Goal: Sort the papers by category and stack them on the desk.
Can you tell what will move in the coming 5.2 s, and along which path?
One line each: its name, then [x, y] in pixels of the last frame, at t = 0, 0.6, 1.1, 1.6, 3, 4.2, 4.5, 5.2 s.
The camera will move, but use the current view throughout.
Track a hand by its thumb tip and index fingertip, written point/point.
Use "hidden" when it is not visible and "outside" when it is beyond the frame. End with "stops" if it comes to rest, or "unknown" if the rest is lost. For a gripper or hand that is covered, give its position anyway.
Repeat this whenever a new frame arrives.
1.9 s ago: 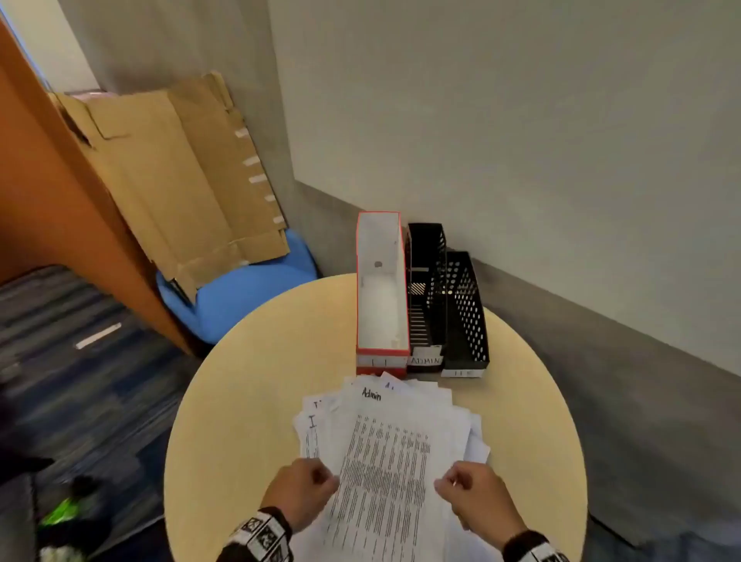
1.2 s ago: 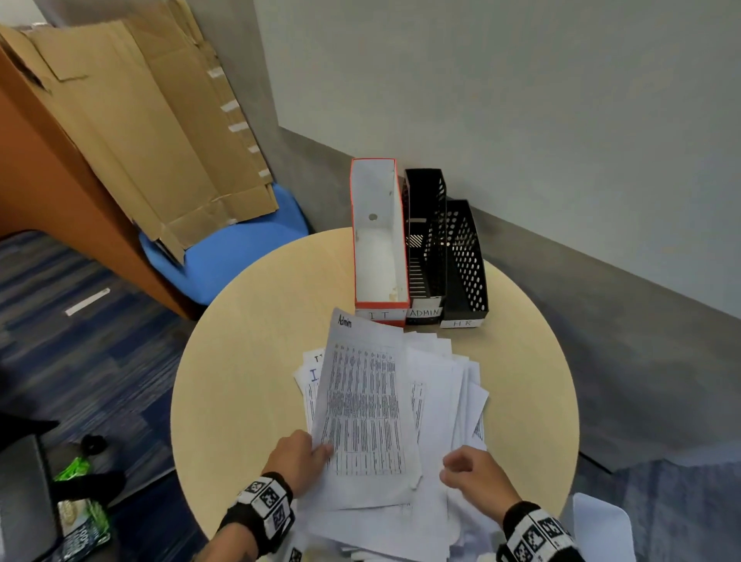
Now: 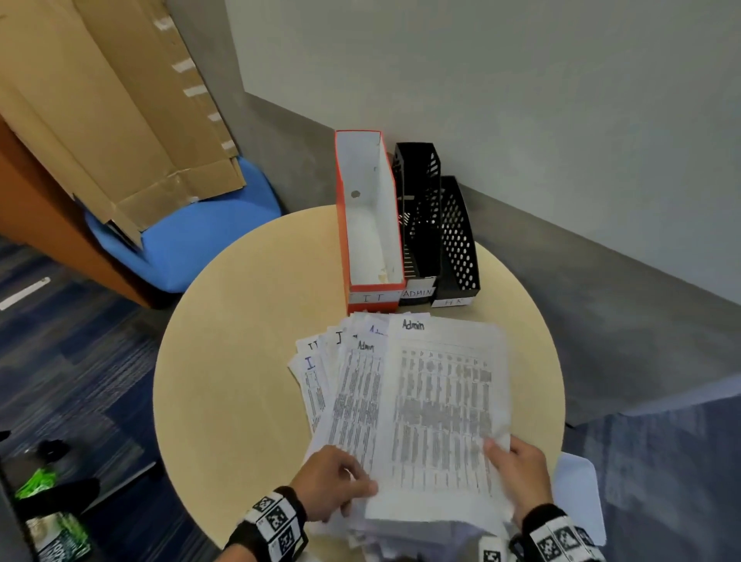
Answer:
single printed sheet marked Admin: [442, 419] [544, 382] [548, 360] stops
bunch of printed sheets marked Admin: [357, 411] [390, 420] [377, 417] [403, 439] [389, 463] [431, 379] [440, 312] [449, 354]
left hand: [378, 484]/[362, 494] [347, 429]/[333, 432] [320, 436]/[318, 446] [370, 415]/[349, 432] [338, 454]/[334, 440] [400, 358]/[366, 315] [407, 315]/[392, 286] [414, 381]/[406, 363]
right hand: [486, 440]/[482, 439] [570, 392]/[565, 401] [456, 402]/[458, 388] [447, 413]/[444, 412] [439, 354]/[438, 340] [507, 333]/[495, 327] [491, 317]/[492, 296] [460, 389]/[467, 375]

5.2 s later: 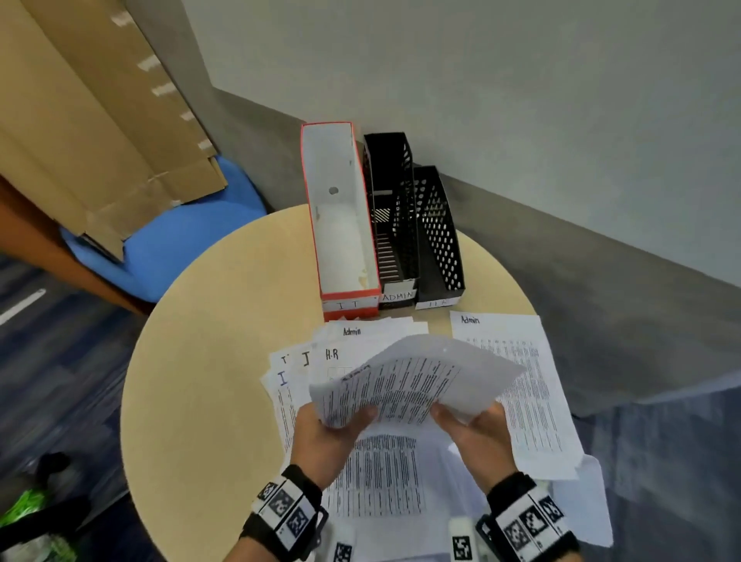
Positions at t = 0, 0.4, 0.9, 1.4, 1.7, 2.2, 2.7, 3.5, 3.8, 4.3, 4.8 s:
bunch of printed sheets marked Admin: [408, 382] [519, 361] [524, 384] stops
bunch of printed sheets marked H.R: [376, 463] [376, 463] [415, 431] [439, 419] [449, 455] [423, 488] [406, 466] [491, 482] [467, 501] [462, 505] [470, 521]
left hand: [378, 406]/[370, 386] [369, 441]/[321, 396] [338, 422]/[330, 422] [351, 417]/[348, 417] [360, 433]/[331, 422] [320, 432]/[306, 433] [339, 438]/[330, 456] [316, 430]/[312, 451] [308, 456]/[303, 465] [347, 422]/[320, 383] [351, 429]/[324, 365]
right hand: [433, 410]/[440, 394] [549, 371]/[554, 364] [549, 390]/[554, 383] [452, 404]/[457, 388] [473, 430]/[480, 424] [469, 471]/[481, 462] [453, 427]/[471, 420] [512, 451]/[515, 429] [493, 455]/[484, 428] [491, 453]/[484, 432] [506, 474]/[496, 456]

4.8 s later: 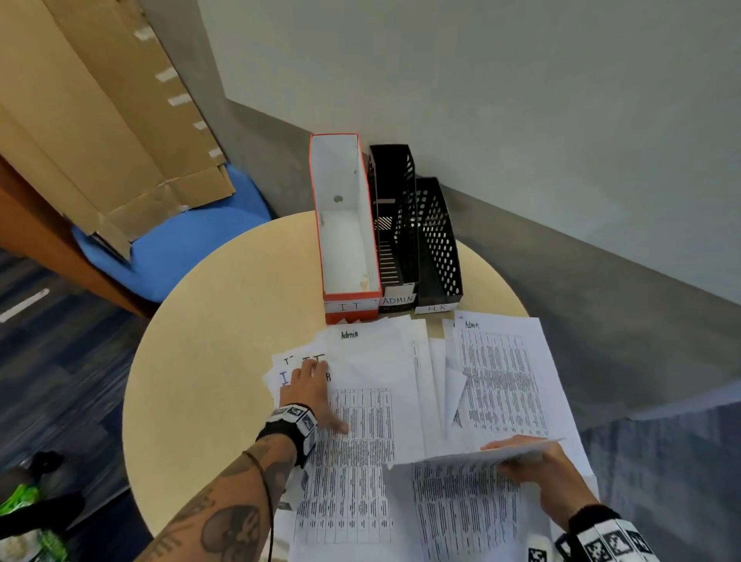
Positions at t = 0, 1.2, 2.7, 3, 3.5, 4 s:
bunch of printed sheets marked H.R: [463, 504] [414, 446] [430, 460] [433, 457] [433, 454] [430, 463]
left hand: [349, 427]/[325, 364] [342, 400]/[334, 393] [337, 382]/[336, 394] [316, 391]/[337, 382] [377, 411]/[378, 402] [365, 414]/[358, 422]
right hand: [500, 472]/[490, 453] [453, 407]/[455, 390] [476, 420]/[475, 410] [478, 420]/[479, 406] [474, 414]/[476, 402] [474, 422]/[475, 411]

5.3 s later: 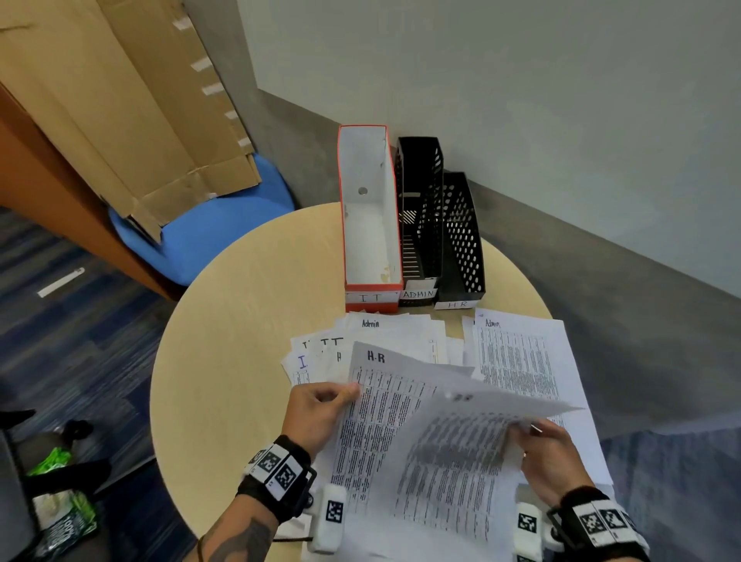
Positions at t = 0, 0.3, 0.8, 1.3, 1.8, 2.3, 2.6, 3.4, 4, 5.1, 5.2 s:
bunch of printed sheets marked H.R: [446, 458] [431, 453] [432, 397] [424, 361] [421, 347] [316, 333] [219, 423] [220, 436] stops
second bunch of printed sheets marked H.R: hidden hidden hidden [384, 466] [384, 466] [384, 466] [384, 466] [389, 447] [444, 438] [461, 458] [453, 456]
left hand: [359, 388]/[359, 394] [372, 395]/[386, 398] [407, 383]/[397, 331] [393, 359]/[379, 329] [387, 347]/[377, 335] [289, 338]/[276, 347] [194, 411]/[172, 417] [358, 424]/[338, 408] [347, 416]/[349, 417] [321, 429]/[312, 435] [346, 440]/[330, 440]
right hand: [510, 441]/[506, 432] [482, 417]/[477, 403] [462, 391]/[473, 358] [446, 377]/[455, 343] [447, 359]/[458, 345] [427, 384]/[428, 374] [400, 444]/[442, 419] [443, 454]/[442, 455] [485, 455]/[491, 445] [507, 465]/[511, 458] [494, 459]/[518, 460]

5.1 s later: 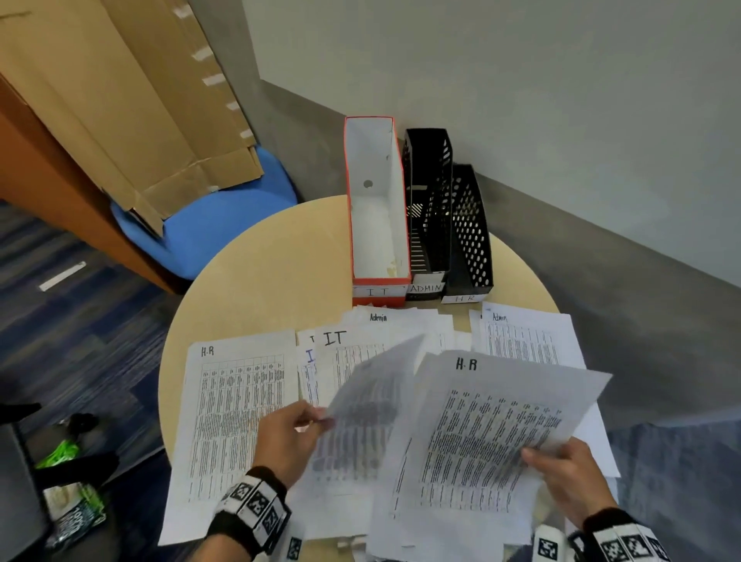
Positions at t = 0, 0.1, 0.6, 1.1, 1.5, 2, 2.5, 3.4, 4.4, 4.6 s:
second bunch of printed sheets marked H.R: [475, 452] [467, 450] [464, 406] [426, 351] [426, 365] [229, 411] [224, 427] stops
bunch of printed sheets marked IT: [345, 357] [345, 357] [345, 357] [345, 357] [345, 357] [345, 357] [332, 439] [375, 483] [428, 455] [446, 446]
left hand: [332, 423]/[323, 428] [357, 434]/[340, 434] [430, 430]/[422, 405] [389, 366]/[390, 368] [397, 378]/[390, 363] [201, 401]/[184, 406] [299, 404]/[272, 385] [323, 449]/[331, 452] [371, 380]/[332, 377] [351, 391]/[334, 390]
right hand: [518, 458]/[522, 451] [506, 453]/[529, 454] [490, 405]/[511, 376] [458, 379]/[462, 368] [455, 385]/[464, 370] [409, 440]/[441, 418] [437, 443]/[445, 439] [430, 418]/[440, 410] [477, 406]/[476, 407] [489, 420]/[489, 416]

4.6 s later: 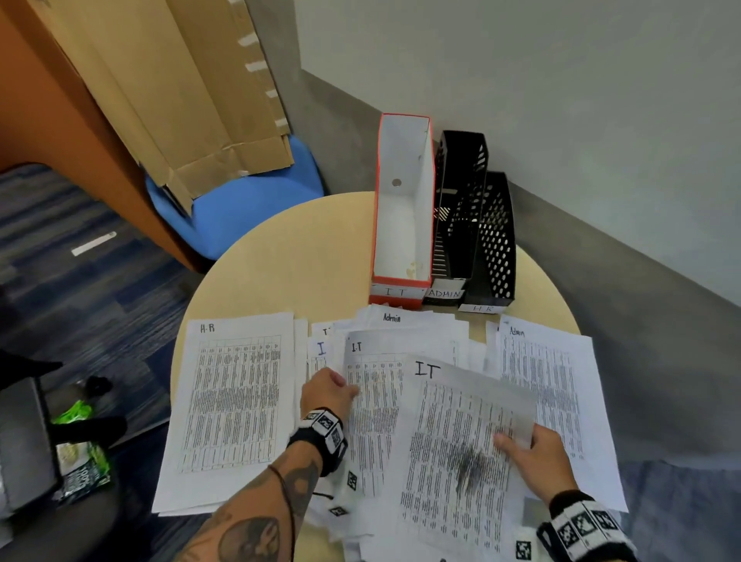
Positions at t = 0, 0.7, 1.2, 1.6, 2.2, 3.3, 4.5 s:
bunch of printed sheets marked IT: [460, 458] [432, 390] [423, 352] [437, 370] [421, 360] [441, 352] [440, 390]
left hand: [358, 387]/[341, 385] [345, 352]/[346, 354] [386, 365]/[382, 375] [364, 363]/[346, 335] [354, 355]/[348, 342] [376, 360]/[381, 357] [353, 359]/[379, 362]
right hand: [496, 435]/[496, 430] [468, 412]/[470, 402] [468, 406]/[477, 393] [473, 414]/[489, 385] [464, 413]/[469, 395] [482, 406]/[492, 379] [480, 403]/[481, 385]

